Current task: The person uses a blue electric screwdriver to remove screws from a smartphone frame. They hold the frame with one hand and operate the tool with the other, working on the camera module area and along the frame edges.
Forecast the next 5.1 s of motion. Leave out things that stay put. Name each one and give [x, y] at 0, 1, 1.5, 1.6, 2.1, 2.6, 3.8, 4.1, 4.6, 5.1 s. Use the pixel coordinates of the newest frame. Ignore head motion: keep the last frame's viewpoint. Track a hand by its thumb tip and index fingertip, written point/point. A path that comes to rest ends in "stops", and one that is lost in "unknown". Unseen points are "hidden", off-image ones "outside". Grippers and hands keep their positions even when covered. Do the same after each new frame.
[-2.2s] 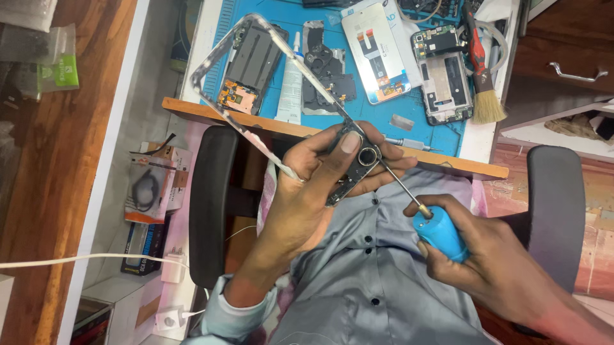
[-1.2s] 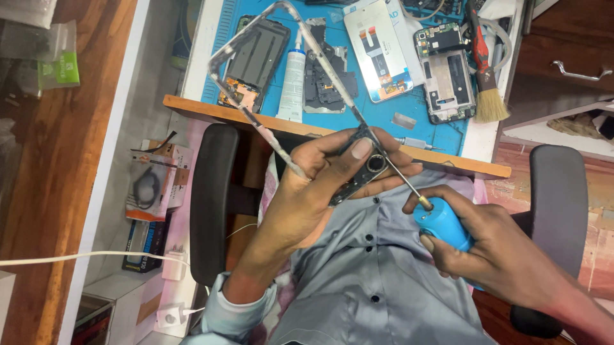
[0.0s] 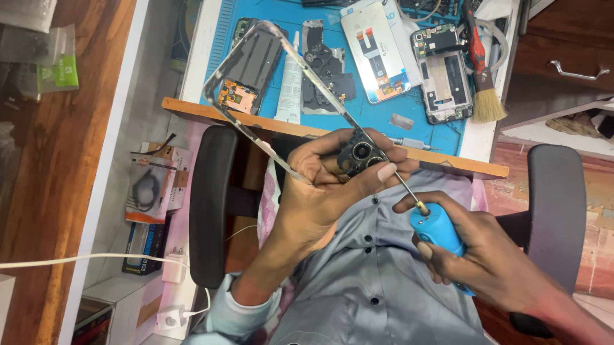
smartphone frame with camera rings: [302, 107] [297, 108] [297, 113] [297, 119] [297, 151] [315, 120] [312, 104] [299, 99] [337, 107] [338, 105]
blue electric screwdriver: [437, 231] [443, 226] [442, 230] [442, 231] [434, 237] [454, 230] [437, 208] [435, 208] [461, 217] [463, 212]
left hand: [387, 170]/[390, 145] [385, 176]/[390, 148] [387, 174]/[390, 144] [387, 172]/[390, 142] [392, 172]/[385, 141] [372, 161]/[407, 148] [370, 133]/[387, 126] [354, 125]/[376, 122] [361, 138]/[389, 153] [362, 147]/[379, 168]
right hand: [425, 249]/[405, 213] [437, 250]/[411, 208] [434, 252]/[410, 215] [429, 251]/[407, 215] [414, 250]/[396, 213] [445, 255]/[427, 201] [427, 211]/[390, 191] [426, 216]/[389, 192] [453, 244]/[419, 179] [446, 244]/[428, 175]

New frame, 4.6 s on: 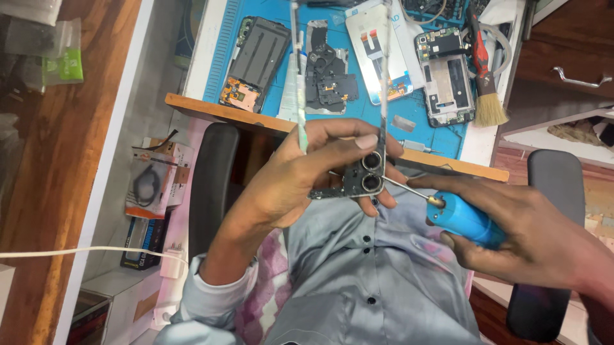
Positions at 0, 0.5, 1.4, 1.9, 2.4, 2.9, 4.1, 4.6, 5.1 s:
smartphone frame with camera rings: [343, 105] [345, 104] [390, 130] [389, 115] [408, 105] [486, 16] [451, 73] [454, 53] [462, 70]
blue electric screwdriver: [462, 218] [464, 213] [459, 149] [457, 142] [474, 143] [523, 79] [559, 88] [554, 79] [562, 86]
white charging cable: [96, 247] [96, 247] [96, 247] [87, 207] [90, 207] [232, 251] stops
left hand: [367, 137]/[394, 153] [368, 146]/[384, 167] [311, 150]/[309, 118] outside outside [424, 185]/[422, 162] [434, 225]/[391, 156] [426, 221]/[409, 189] [427, 226]/[433, 215]
right hand: [454, 245]/[421, 180] [447, 245]/[430, 175] [426, 152]/[441, 113] [424, 146]/[445, 100] [446, 126]/[460, 84] [552, 8]/[540, 11] [531, 63]/[515, 55] [529, 50]/[515, 41] [529, 63]/[547, 34]

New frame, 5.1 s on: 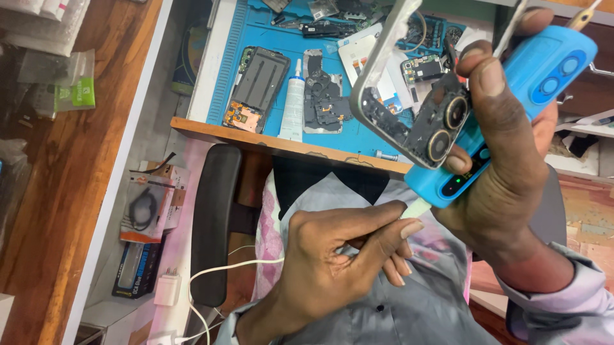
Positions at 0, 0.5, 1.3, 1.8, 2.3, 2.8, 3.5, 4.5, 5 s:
smartphone frame with camera rings: [432, 86] [415, 89] [349, 104] [337, 106] [316, 91] [330, 94] [332, 93] [258, 103] [235, 101]
blue electric screwdriver: [518, 98] [506, 104] [432, 126] [426, 121] [370, 149] [368, 158] [371, 156] [381, 184] [382, 190]
white charging cable: [230, 265] [231, 267] [301, 254] stops
left hand: [412, 230]/[417, 220] [410, 233]/[356, 144] [431, 225]/[379, 122] [401, 184]/[364, 121] [368, 162]/[343, 110] [352, 169]/[351, 130] [357, 172]/[351, 118] [294, 137]/[273, 136] [264, 94]/[247, 116]
right hand: [487, 79]/[501, 54] [476, 81]/[501, 36] [439, 114]/[425, 70] [537, 152]/[453, 92] [400, 202]/[392, 136] [368, 197]/[387, 141] [362, 200]/[410, 151] [381, 221]/[399, 176] [381, 224]/[401, 183]

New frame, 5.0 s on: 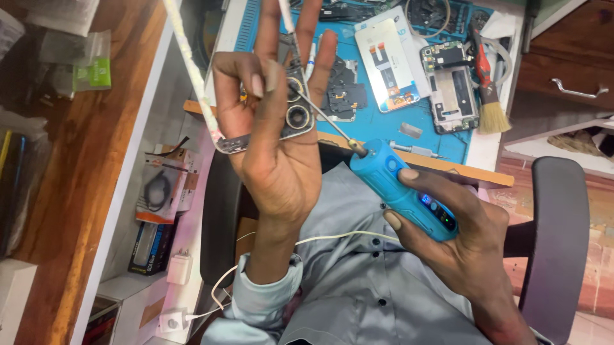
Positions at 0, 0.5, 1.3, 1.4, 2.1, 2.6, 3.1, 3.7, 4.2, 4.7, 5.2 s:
smartphone frame with camera rings: [251, 81] [262, 78] [266, 76] [264, 75] [240, 91] [262, 89] [272, 81] [289, 53] [309, 50] [320, 54] [325, 55]
blue electric screwdriver: [393, 182] [400, 184] [400, 194] [398, 194] [395, 203] [401, 202] [398, 179] [408, 171] [410, 172] [419, 180] [421, 180]
left hand: [281, 76]/[263, 97] [292, 88]/[271, 7] [310, 99]/[296, 11] [324, 104]/[292, 9] [329, 114]/[249, 27] [336, 113]/[283, 15] [335, 84]/[286, 15] [310, 40]/outside [332, 53]/[355, 0] [329, 56]/[360, 10] [329, 52]/[365, 16]
right hand: [390, 216]/[414, 175] [392, 216]/[419, 178] [393, 227]/[422, 191] [392, 228]/[420, 194] [387, 233]/[422, 202] [391, 232]/[425, 199] [390, 215]/[419, 173] [396, 201]/[425, 162] [397, 202]/[429, 167] [405, 210]/[437, 175] [408, 210]/[438, 173]

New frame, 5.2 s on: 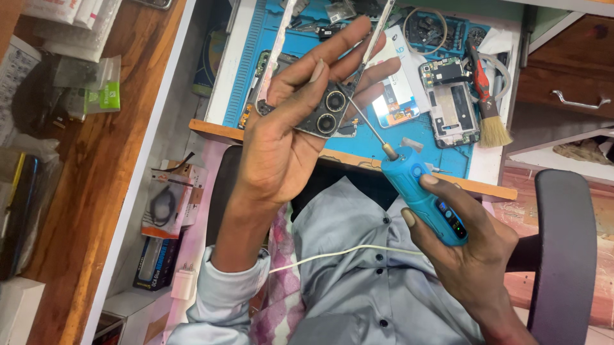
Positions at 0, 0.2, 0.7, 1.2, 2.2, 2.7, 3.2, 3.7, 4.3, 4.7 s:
smartphone frame with camera rings: [319, 72] [318, 68] [314, 77] [312, 79] [306, 80] [314, 80] [319, 81] stops
blue electric screwdriver: [416, 188] [416, 189] [412, 196] [414, 196] [420, 196] [422, 192] [428, 193] [436, 185] [440, 188] [438, 192]
left hand: [321, 70]/[355, 35] [328, 74]/[354, 34] [363, 105]/[346, 25] [360, 109]/[346, 29] [360, 113]/[344, 44] [364, 120]/[353, 50] [361, 123]/[355, 53] [359, 130]/[358, 57] [356, 131]/[358, 59] [346, 120]/[360, 61]
right hand: [405, 217]/[432, 181] [404, 217]/[435, 183] [400, 219]/[432, 186] [404, 222]/[435, 186] [408, 220]/[438, 188] [411, 219]/[442, 187] [419, 220]/[449, 187] [424, 212]/[459, 180] [430, 216]/[461, 185] [430, 218]/[460, 187]

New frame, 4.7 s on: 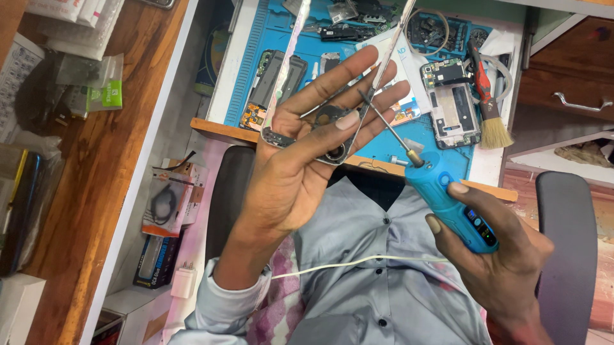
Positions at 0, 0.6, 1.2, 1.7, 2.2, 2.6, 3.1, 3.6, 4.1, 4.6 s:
smartphone frame with camera rings: [331, 81] [336, 80] [335, 75] [302, 68] [330, 77] [305, 83] [238, 98] [222, 99] [227, 99] [204, 100]
blue electric screwdriver: [442, 194] [445, 185] [444, 185] [450, 195] [434, 213] [419, 216] [405, 234] [410, 237] stops
left hand: [353, 120]/[368, 61] [357, 112]/[373, 51] [361, 102]/[375, 44] [310, 57]/[361, 34] [297, 51]/[412, 81] [296, 97]/[355, 44] [305, 214]/[276, 28] [298, 213]/[285, 23] [301, 204]/[299, 35] [315, 219]/[288, 48]
right hand: [434, 220]/[465, 189] [435, 214]/[468, 175] [435, 213]/[466, 173] [441, 230]/[479, 192] [424, 243]/[459, 209] [408, 246]/[445, 213] [397, 266]/[430, 230] [400, 267]/[436, 233] stops

